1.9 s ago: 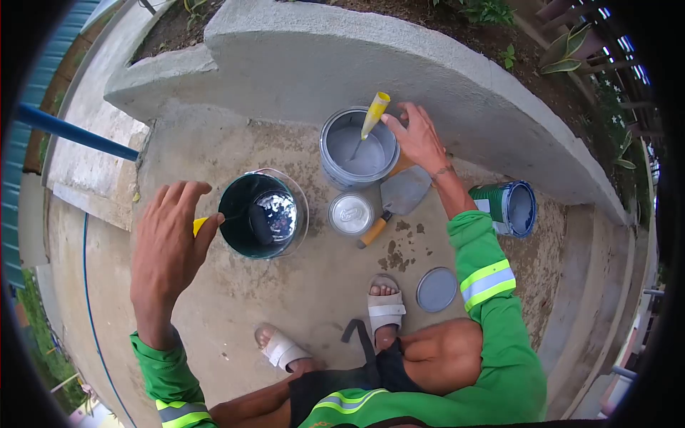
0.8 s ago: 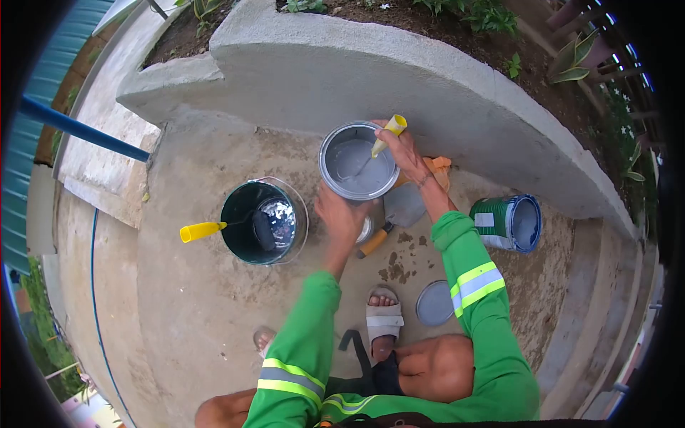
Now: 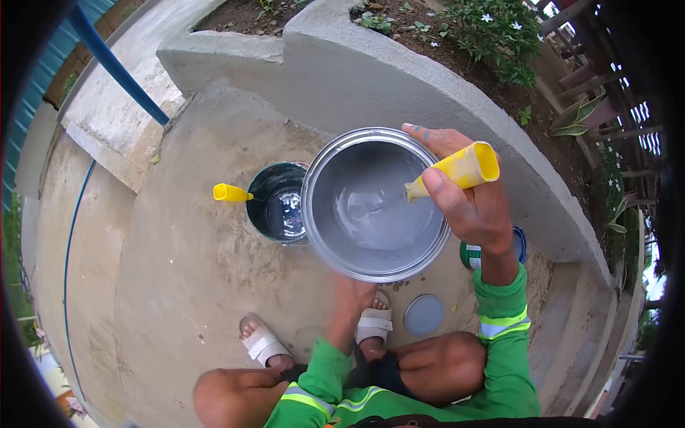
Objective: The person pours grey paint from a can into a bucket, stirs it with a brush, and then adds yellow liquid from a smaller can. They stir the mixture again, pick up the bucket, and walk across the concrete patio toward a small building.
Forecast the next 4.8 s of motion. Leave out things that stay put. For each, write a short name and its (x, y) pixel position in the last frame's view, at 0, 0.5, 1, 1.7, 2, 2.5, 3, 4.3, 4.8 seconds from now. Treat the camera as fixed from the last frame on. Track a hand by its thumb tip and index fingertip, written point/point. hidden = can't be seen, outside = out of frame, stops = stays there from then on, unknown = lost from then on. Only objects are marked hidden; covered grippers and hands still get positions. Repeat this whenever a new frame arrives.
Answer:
large grey paint can: (378, 204) (325, 211) (326, 212) (312, 214) (315, 216) (311, 216) (305, 216) (309, 206) (316, 207)
paint-smeared yellow-handled stirrer: (441, 178) (301, 167) (282, 156) (262, 153) (263, 151) (258, 152) (251, 151) (302, 150) (303, 155)
left hand: (384, 262)/(370, 247) (358, 262)/(345, 238) (347, 256)/(345, 233) (327, 253)/(335, 228) (328, 254)/(337, 227) (316, 252)/(338, 229) (312, 249)/(332, 228) (338, 252)/(312, 225) (348, 250)/(316, 228)
right hand: (426, 175)/(421, 136) (296, 161)/(332, 168) (279, 155)/(327, 161) (266, 156)/(307, 152) (268, 155)/(308, 152) (260, 153)/(304, 148) (258, 155)/(294, 149) (293, 133)/(336, 139) (294, 142)/(340, 148)

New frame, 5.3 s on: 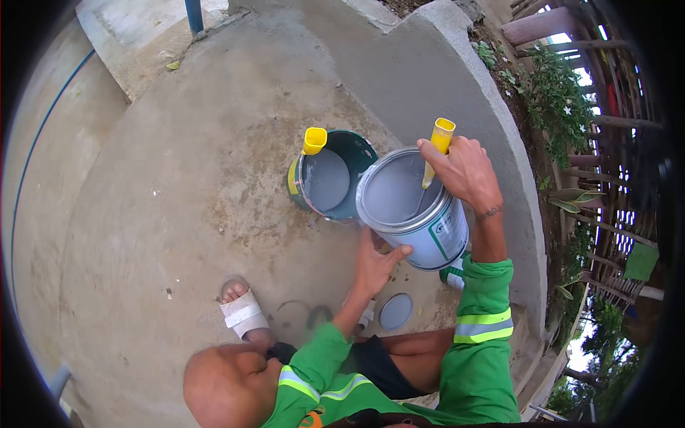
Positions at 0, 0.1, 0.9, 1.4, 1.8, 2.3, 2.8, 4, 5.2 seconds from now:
large grey paint can: (414, 209) (414, 210) (411, 201) (406, 202) (407, 203) (415, 208) (460, 203) (427, 159) (460, 187)
paint-smeared yellow-handled stirrer: (436, 156) (430, 156) (449, 169) (440, 170) (428, 159) (444, 173) (500, 182) (451, 159) (453, 157)
left hand: (412, 248)/(382, 217) (410, 247)/(381, 218) (418, 254)/(382, 218) (416, 254)/(383, 221) (415, 250)/(382, 221) (419, 253)/(385, 223) (444, 256)/(399, 201) (415, 194)/(390, 162) (329, 174)/(312, 140)
right hand: (422, 142)/(446, 164) (420, 145)/(445, 167) (437, 151)/(454, 174) (422, 153)/(446, 173) (409, 149)/(439, 168) (433, 162)/(452, 179) (512, 166)/(499, 165) (456, 150)/(452, 145) (460, 161)/(458, 143)

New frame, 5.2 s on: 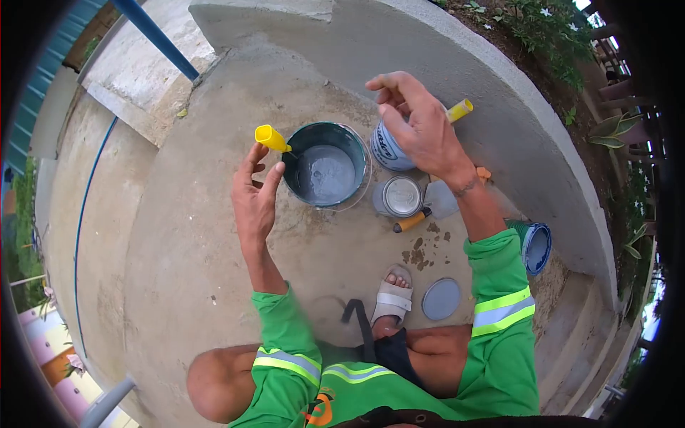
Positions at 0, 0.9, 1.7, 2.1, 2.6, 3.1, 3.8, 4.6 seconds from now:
yellow-handled paint roller: (280, 144) (305, 154) (380, 184) (376, 175) (377, 174) (388, 188) (393, 182) (382, 190)
left hand: (279, 165)/(259, 142) (277, 178)/(272, 169) (272, 192)/(273, 183) (272, 191)/(274, 183) (272, 190)/(275, 184) (267, 192)/(271, 185) stops
right hand: (385, 107)/(379, 90) (312, 160)/(307, 138) (415, 207)/(407, 180) (408, 207)/(394, 185) (414, 217)/(402, 190) (438, 209)/(425, 192) (434, 214)/(432, 195) (434, 212)/(418, 196)

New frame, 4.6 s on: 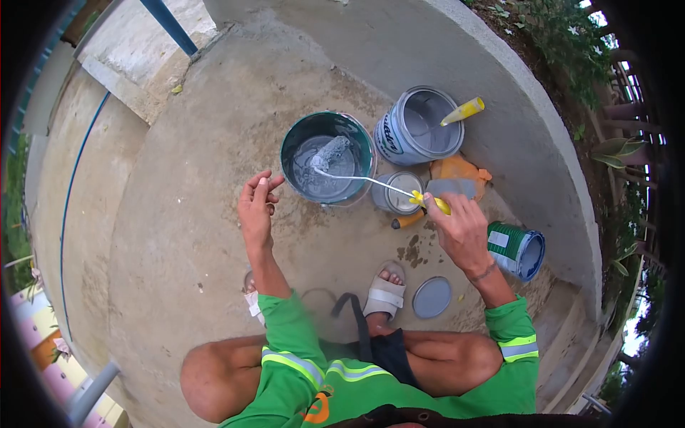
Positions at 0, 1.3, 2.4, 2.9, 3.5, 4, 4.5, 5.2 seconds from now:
yellow-handled paint roller: (392, 187) (421, 162) (452, 157) (394, 145) (309, 112) stops
left hand: (262, 179)/(267, 173) (263, 179)/(268, 172) (262, 179)/(267, 172) (265, 182)/(268, 175) (332, 244)/(351, 240) (401, 212)/(385, 172) (410, 216)/(388, 177) (401, 220)/(383, 181)
right hand: (444, 215)/(429, 197) (439, 212)/(438, 205) (479, 200)/(485, 190) (446, 168)/(454, 152) (457, 152)/(465, 151) (395, 208)/(411, 172) (399, 206)/(415, 173) (425, 212)/(418, 217)

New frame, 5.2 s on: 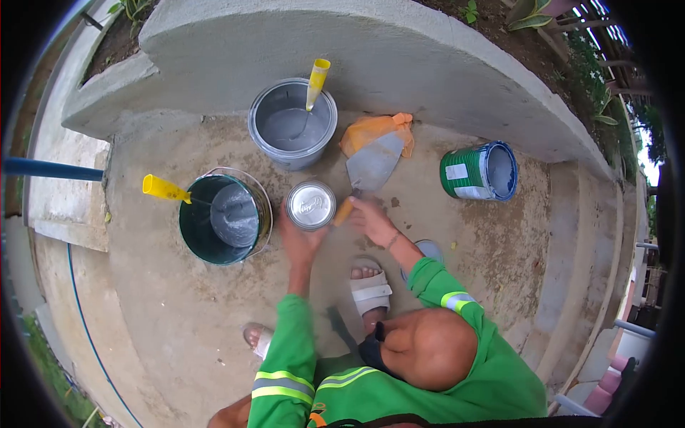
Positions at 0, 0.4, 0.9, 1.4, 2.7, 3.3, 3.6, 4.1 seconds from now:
small metal can: (310, 208) (311, 209) (311, 208) (312, 209) (319, 229) (320, 236) (317, 243) (276, 267)
small silver can lid: (311, 204) (311, 206) (311, 205) (312, 205) (315, 230) (319, 235) (315, 232) (320, 196)
orange-handled trowel: (367, 174) (397, 232) (397, 245) (394, 248) (351, 220) stops
left hand: (328, 225)/(289, 200) (325, 226)/(287, 200) (328, 225)/(288, 197) (328, 225)/(289, 197) (331, 247)/(302, 220) (331, 263)/(291, 221) (327, 269)/(288, 229) (298, 290)/(236, 250)
right hand: (351, 200)/(351, 207) (426, 272)/(421, 260) (443, 285)/(439, 265) (441, 283)/(438, 263) (336, 251)/(328, 239) (348, 261)/(344, 258) (349, 228)/(346, 223) (337, 198)/(332, 196)

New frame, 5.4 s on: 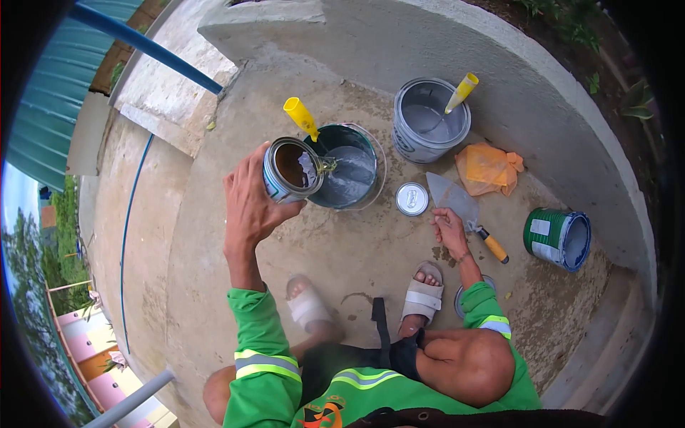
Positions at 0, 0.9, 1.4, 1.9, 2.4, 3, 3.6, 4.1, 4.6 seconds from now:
small metal can: (291, 170) (296, 167) (282, 166) (287, 165) (286, 160) (300, 159) (304, 156) (279, 160) (324, 189)
left hand: (296, 202)/(269, 144) (299, 201)/(278, 139) (296, 199)/(263, 141) (308, 202)/(257, 139) (310, 192)/(264, 137) (300, 190)/(280, 128) (302, 191)/(287, 126) (300, 190)/(260, 132) (338, 230)/(288, 160)
right hand: (437, 217)/(434, 213) (434, 226)/(435, 224) (432, 227)/(434, 224) (433, 228)/(434, 226) (433, 231)/(435, 228) (430, 231)/(432, 229) (432, 227)/(432, 227) (406, 206)/(414, 186) (404, 204)/(409, 185)

